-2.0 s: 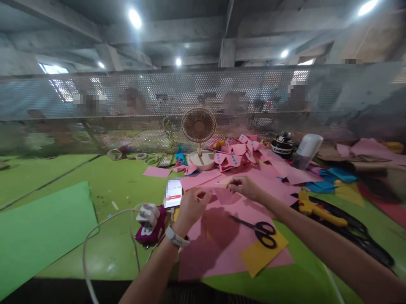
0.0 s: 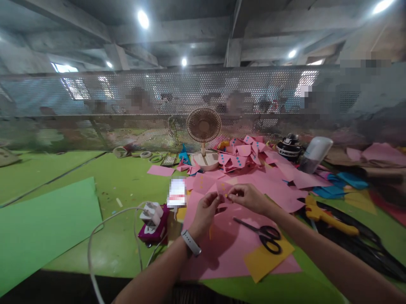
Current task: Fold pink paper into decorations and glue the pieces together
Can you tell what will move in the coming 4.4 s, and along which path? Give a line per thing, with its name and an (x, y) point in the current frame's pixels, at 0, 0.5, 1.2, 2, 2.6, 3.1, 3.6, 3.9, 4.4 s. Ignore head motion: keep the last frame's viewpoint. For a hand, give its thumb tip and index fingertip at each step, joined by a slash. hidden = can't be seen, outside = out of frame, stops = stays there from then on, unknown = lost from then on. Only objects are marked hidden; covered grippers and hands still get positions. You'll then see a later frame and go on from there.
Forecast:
pink folded paper glasses with yellow trim: (213, 186) (215, 186) (215, 187) (215, 187) (212, 189) (228, 180) (236, 170) (233, 178) (235, 188)
right hand: (230, 197)/(229, 201) (231, 196)/(229, 201) (231, 200)/(230, 204) (231, 190)/(231, 192) (229, 192)/(229, 194) (244, 183)/(244, 185) (254, 174)/(253, 175) (250, 176)/(248, 177) (249, 179)/(248, 182)

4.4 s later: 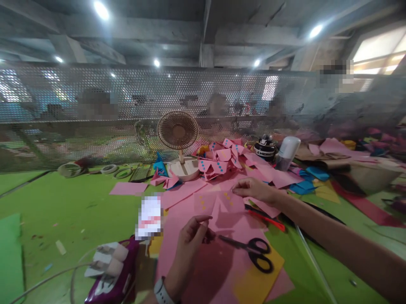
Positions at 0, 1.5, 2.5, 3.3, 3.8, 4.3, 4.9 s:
black scissors: (250, 250) (237, 220) (249, 213) (251, 202) stops
yellow paper rectangle: (259, 279) (259, 279) (218, 193) (223, 186) stops
large pink paper sheet: (217, 263) (217, 263) (217, 263) (223, 262) (220, 253) (218, 245) (218, 230)
left hand: (209, 223)/(212, 219) (222, 249)/(216, 224) (223, 248)/(217, 222) (227, 261)/(220, 223) unknown
right hand: (234, 192)/(233, 193) (239, 230)/(228, 215) (224, 193)/(225, 193) outside/(248, 258) (260, 293)/(240, 247) (254, 268)/(237, 246) (254, 226)/(240, 217)

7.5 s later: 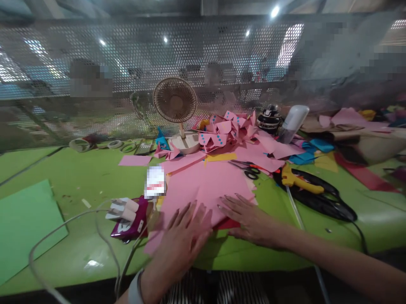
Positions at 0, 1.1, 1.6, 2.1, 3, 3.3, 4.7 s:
right hand: (231, 236)/(219, 208) (243, 233)/(226, 199) (239, 226)/(225, 196) (239, 232)/(224, 200) unknown

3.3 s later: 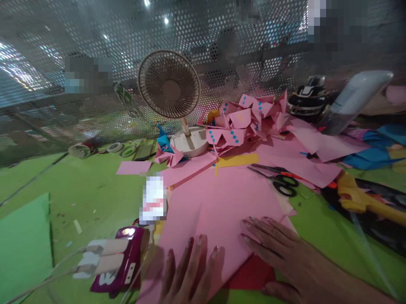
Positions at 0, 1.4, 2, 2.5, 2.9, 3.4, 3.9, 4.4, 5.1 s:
left hand: (201, 285)/(217, 256) outside/(225, 272) outside outside outside unknown
right hand: (269, 292)/(244, 241) (293, 257)/(276, 207) (292, 256)/(276, 206) (289, 252)/(278, 200) outside (289, 273)/(273, 218) (270, 245)/(258, 213) (245, 234)/(236, 219) (262, 228)/(250, 224)

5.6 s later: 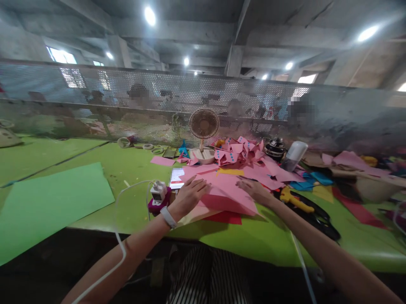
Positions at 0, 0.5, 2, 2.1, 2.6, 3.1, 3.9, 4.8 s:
large pink paper sheet: (222, 194) (237, 216) (224, 198) (223, 199) (221, 194) (219, 189) (218, 188) (218, 184)
left hand: (205, 192)/(212, 186) (208, 184)/(218, 177) (206, 202)/(215, 201) (203, 201)/(212, 204) (198, 210)/(207, 207) (201, 198)/(198, 203) (202, 190)/(204, 183) (227, 216)/(231, 196)
right hand: (238, 185)/(236, 189) (235, 184)/(229, 194) (248, 201)/(241, 201) (247, 205)/(239, 203) (249, 220)/(239, 203) (242, 201)/(240, 205) (236, 193)/(242, 198) (247, 196)/(238, 190)

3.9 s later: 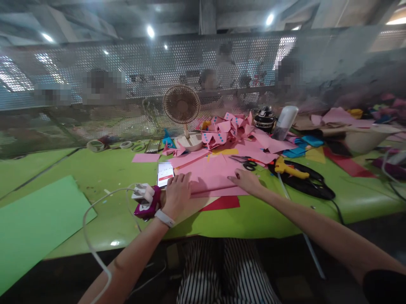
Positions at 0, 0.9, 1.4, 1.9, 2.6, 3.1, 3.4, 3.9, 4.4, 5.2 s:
left hand: (192, 183)/(193, 175) (223, 204)/(224, 183) (222, 203)/(223, 182) unknown
right hand: (229, 176)/(237, 180) (241, 178)/(230, 173) (237, 184)/(228, 175) (236, 187)/(227, 177) (234, 197)/(223, 185) unknown

